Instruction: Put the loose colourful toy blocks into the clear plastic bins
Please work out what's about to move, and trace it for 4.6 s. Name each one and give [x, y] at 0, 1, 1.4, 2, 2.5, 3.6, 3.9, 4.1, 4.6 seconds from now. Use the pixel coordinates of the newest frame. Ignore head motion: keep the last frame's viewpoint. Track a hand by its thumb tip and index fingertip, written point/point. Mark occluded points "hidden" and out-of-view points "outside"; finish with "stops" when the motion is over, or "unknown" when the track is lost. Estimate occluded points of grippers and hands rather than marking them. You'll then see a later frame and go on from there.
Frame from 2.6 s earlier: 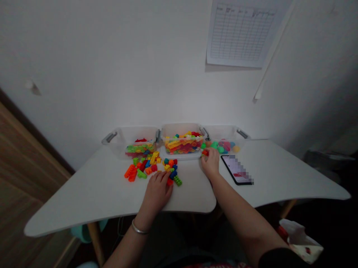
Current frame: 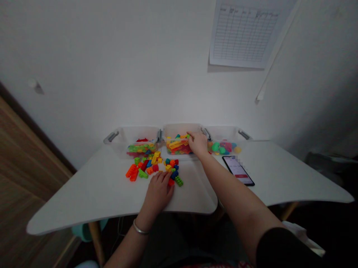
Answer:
small orange block: [207, 154] [207, 154] [205, 156] [207, 158] [209, 157] [185, 143] hidden hidden hidden
right hand: [191, 137]/[187, 133] [209, 157]/[207, 151] [206, 159]/[204, 153] [209, 161]/[206, 153] [205, 155]/[206, 152] [188, 146]/[185, 133] [208, 154]/[208, 144] [210, 159]/[207, 152] [209, 161]/[206, 156]

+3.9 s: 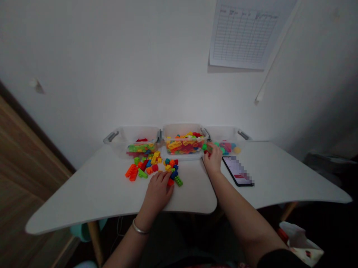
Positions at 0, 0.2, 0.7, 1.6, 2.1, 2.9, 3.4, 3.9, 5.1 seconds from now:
dark red block: [207, 154] [207, 154] [208, 158] [205, 145] hidden hidden hidden hidden hidden
thin lime green toy piece: hidden hidden hidden hidden hidden hidden hidden [207, 156] [195, 170]
right hand: [208, 154]/[208, 145] [210, 160]/[206, 152] [208, 161]/[206, 157] [201, 145]/[204, 139] [184, 135]/[183, 134] [207, 156]/[206, 152] [205, 157]/[205, 153] [206, 158]/[207, 153] [196, 171]/[196, 170]

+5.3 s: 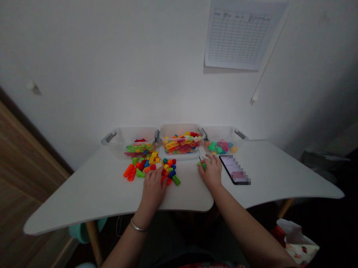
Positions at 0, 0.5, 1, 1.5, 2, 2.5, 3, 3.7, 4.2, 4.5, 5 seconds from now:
thin lime green toy piece: [199, 165] [195, 166] [188, 172] [145, 144] hidden hidden hidden hidden hidden hidden hidden
round green toy: [204, 166] [202, 169] [195, 175] [200, 170] [199, 170] [201, 167] [200, 167] [215, 136] hidden hidden hidden
left hand: [165, 177]/[163, 167] [172, 179]/[173, 167] [190, 173]/[191, 170] [148, 144]/[147, 140] [143, 143]/[143, 141] [164, 171]/[160, 158] [172, 181]/[173, 167] [169, 181]/[169, 170] stops
right hand: [200, 165]/[201, 164] [198, 167]/[197, 166] [191, 174]/[189, 173] [194, 169]/[194, 167] [195, 169]/[194, 169] [199, 169]/[197, 163] [197, 170]/[194, 163] [215, 141]/[217, 133] [211, 147]/[213, 137] [191, 168]/[192, 157] [177, 185]/[173, 177]

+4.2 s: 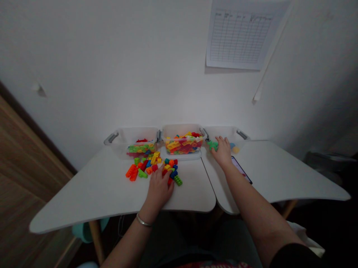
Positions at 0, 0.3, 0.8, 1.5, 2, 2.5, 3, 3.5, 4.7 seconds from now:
long lime green block: [178, 180] [178, 180] [178, 180] [193, 167] [192, 134] [189, 136] hidden hidden hidden
dark blue block: [174, 174] [174, 174] [174, 174] [174, 174] [174, 174] [174, 174] [174, 174] [173, 175] [184, 169]
right hand: [213, 148]/[215, 137] [193, 168]/[194, 158] [179, 185]/[175, 177] [194, 170]/[193, 165] [196, 134]/[196, 132] [192, 145]/[192, 133] [190, 152]/[191, 139] [178, 177]/[171, 171] [184, 172]/[182, 168]

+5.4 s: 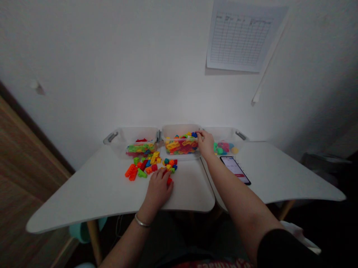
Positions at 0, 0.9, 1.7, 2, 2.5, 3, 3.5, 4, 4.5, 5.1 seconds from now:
small blue block: [176, 167] [176, 167] [176, 169] [178, 169] [183, 168] [183, 169] [193, 151] [196, 136] hidden hidden
right hand: [199, 133]/[195, 133] [191, 147]/[191, 139] [178, 174]/[173, 169] [179, 172]/[175, 169] [182, 169]/[182, 168] [183, 169]/[182, 170] [195, 153]/[191, 149] [196, 137]/[193, 134] [194, 144]/[197, 134] [180, 170]/[174, 159]

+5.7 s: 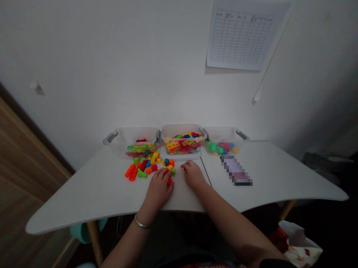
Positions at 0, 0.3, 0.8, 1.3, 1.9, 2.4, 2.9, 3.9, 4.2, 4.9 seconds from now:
small red block: [184, 167] [186, 169] [200, 135] [194, 135] hidden hidden hidden hidden hidden hidden
orange block: [172, 163] [172, 163] [172, 163] [172, 163] [172, 163] [177, 165] [182, 164] [205, 140] [203, 131] [197, 137]
right hand: [186, 169]/[181, 167] [186, 169]/[182, 162] [200, 135]/[202, 129] [194, 144]/[196, 132] [181, 171]/[173, 159] [183, 169]/[176, 162] [182, 165]/[182, 159] [202, 140]/[201, 135] [199, 131]/[200, 127] [193, 140]/[196, 128]

